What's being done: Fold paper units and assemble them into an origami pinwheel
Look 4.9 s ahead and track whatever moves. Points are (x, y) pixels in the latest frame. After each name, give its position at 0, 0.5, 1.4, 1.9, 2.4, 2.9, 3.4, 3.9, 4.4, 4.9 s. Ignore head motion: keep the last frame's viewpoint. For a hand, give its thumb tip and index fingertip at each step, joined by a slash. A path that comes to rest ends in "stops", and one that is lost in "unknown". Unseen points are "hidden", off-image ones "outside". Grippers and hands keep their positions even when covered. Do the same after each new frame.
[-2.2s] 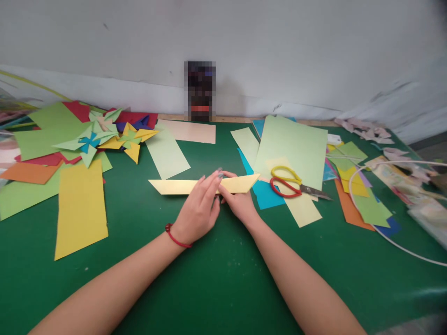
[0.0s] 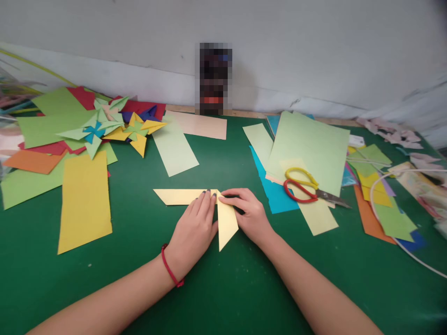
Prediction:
left hand: (216, 218)/(219, 198) (212, 217)/(219, 200) (210, 209)/(215, 195) (202, 202)/(214, 195) (211, 204)/(216, 195) (215, 211)/(218, 193) stops
right hand: (229, 204)/(218, 199) (227, 208)/(214, 204) (226, 208)/(214, 206) (226, 208)/(214, 207) (225, 208)/(213, 206) (225, 209)/(213, 206) (225, 210)/(213, 206) stops

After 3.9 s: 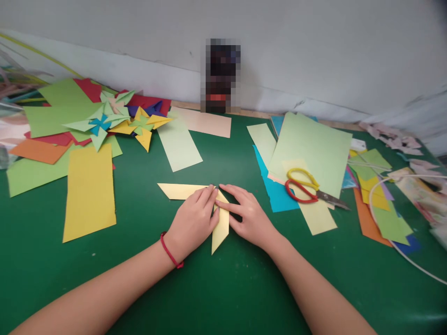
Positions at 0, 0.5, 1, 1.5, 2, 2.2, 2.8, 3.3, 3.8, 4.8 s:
right hand: (228, 212)/(215, 203) (229, 211)/(215, 203) (229, 209)/(216, 202) (229, 209)/(216, 203) (228, 210)/(216, 202) (228, 210)/(216, 203) (228, 210)/(216, 203) (234, 212)/(217, 203) (230, 205)/(219, 194) (231, 206)/(220, 196)

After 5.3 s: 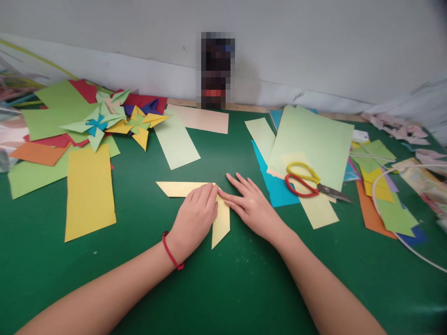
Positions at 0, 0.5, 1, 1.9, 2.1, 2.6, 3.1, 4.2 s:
right hand: (229, 202)/(218, 191) (229, 201)/(218, 191) (229, 201)/(218, 191) (226, 205)/(218, 190) (227, 203)/(219, 189) (228, 203)/(219, 190) (226, 208)/(220, 189) (224, 222)/(218, 198)

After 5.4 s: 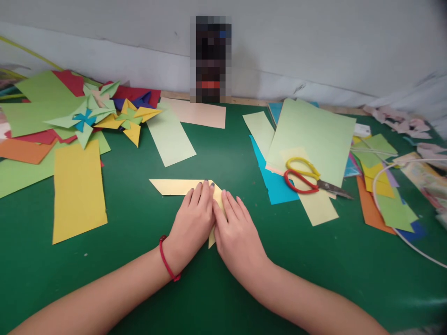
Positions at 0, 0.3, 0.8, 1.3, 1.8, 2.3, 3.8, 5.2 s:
pale yellow folded paper strip: (216, 192) (216, 191) (213, 190) (212, 192) (213, 195) (213, 197) (215, 190) (210, 199)
left hand: (210, 208)/(216, 188) (208, 208)/(215, 188) (216, 208)/(208, 184) (218, 209)/(211, 185) (217, 208)/(215, 185) (218, 204)/(215, 183) (211, 208)/(220, 188) (207, 198)/(216, 186)
right hand: (220, 221)/(214, 201) (220, 220)/(214, 199) (223, 217)/(218, 200) (223, 208)/(216, 189) (223, 208)/(216, 189) (223, 209)/(216, 190) (220, 218)/(216, 193) (231, 194)/(224, 188)

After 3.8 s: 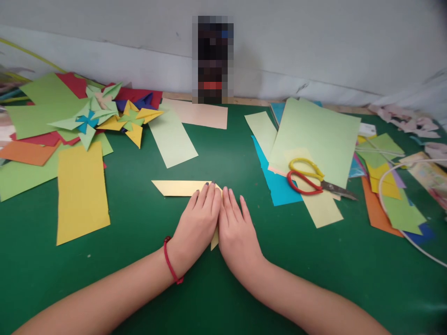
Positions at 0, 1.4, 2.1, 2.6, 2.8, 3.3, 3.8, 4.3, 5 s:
pale yellow folded paper strip: (217, 192) (212, 200) (208, 200) (220, 190) (228, 179) (214, 192) (213, 201) (214, 212) (237, 183)
left hand: (213, 210)/(222, 189) (209, 199)/(218, 187) (208, 199)/(216, 185) (213, 201)/(211, 200) (222, 208)/(218, 212) (208, 191)/(208, 213) (215, 200)/(210, 219) (225, 221)/(227, 214) (207, 192)/(212, 207)
right hand: (222, 220)/(218, 195) (234, 195)/(227, 190) (220, 198)/(225, 183) (232, 196)/(238, 181) (240, 190)/(247, 178) (230, 202)/(230, 183) (225, 204)/(224, 203) (225, 206)/(227, 212) (248, 187)/(250, 193)

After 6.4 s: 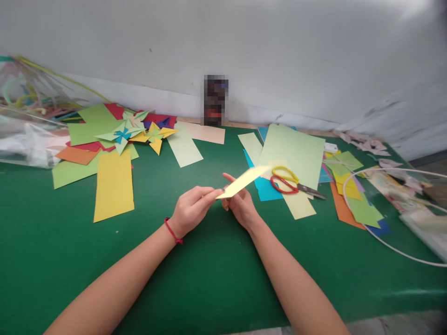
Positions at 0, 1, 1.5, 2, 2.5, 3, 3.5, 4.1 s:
pale yellow folded paper strip: (234, 187) (223, 188) (221, 189) (221, 189) (221, 189) (221, 189) (221, 189) (221, 192)
left hand: (212, 199)/(223, 191) (226, 210)/(217, 187) stops
right hand: (234, 194)/(225, 177) (231, 185)/(232, 192) (234, 183)/(234, 193) (231, 186)/(233, 195) (232, 187)/(231, 184) (232, 191)/(227, 182) (229, 194)/(224, 184) (230, 199)/(221, 188)

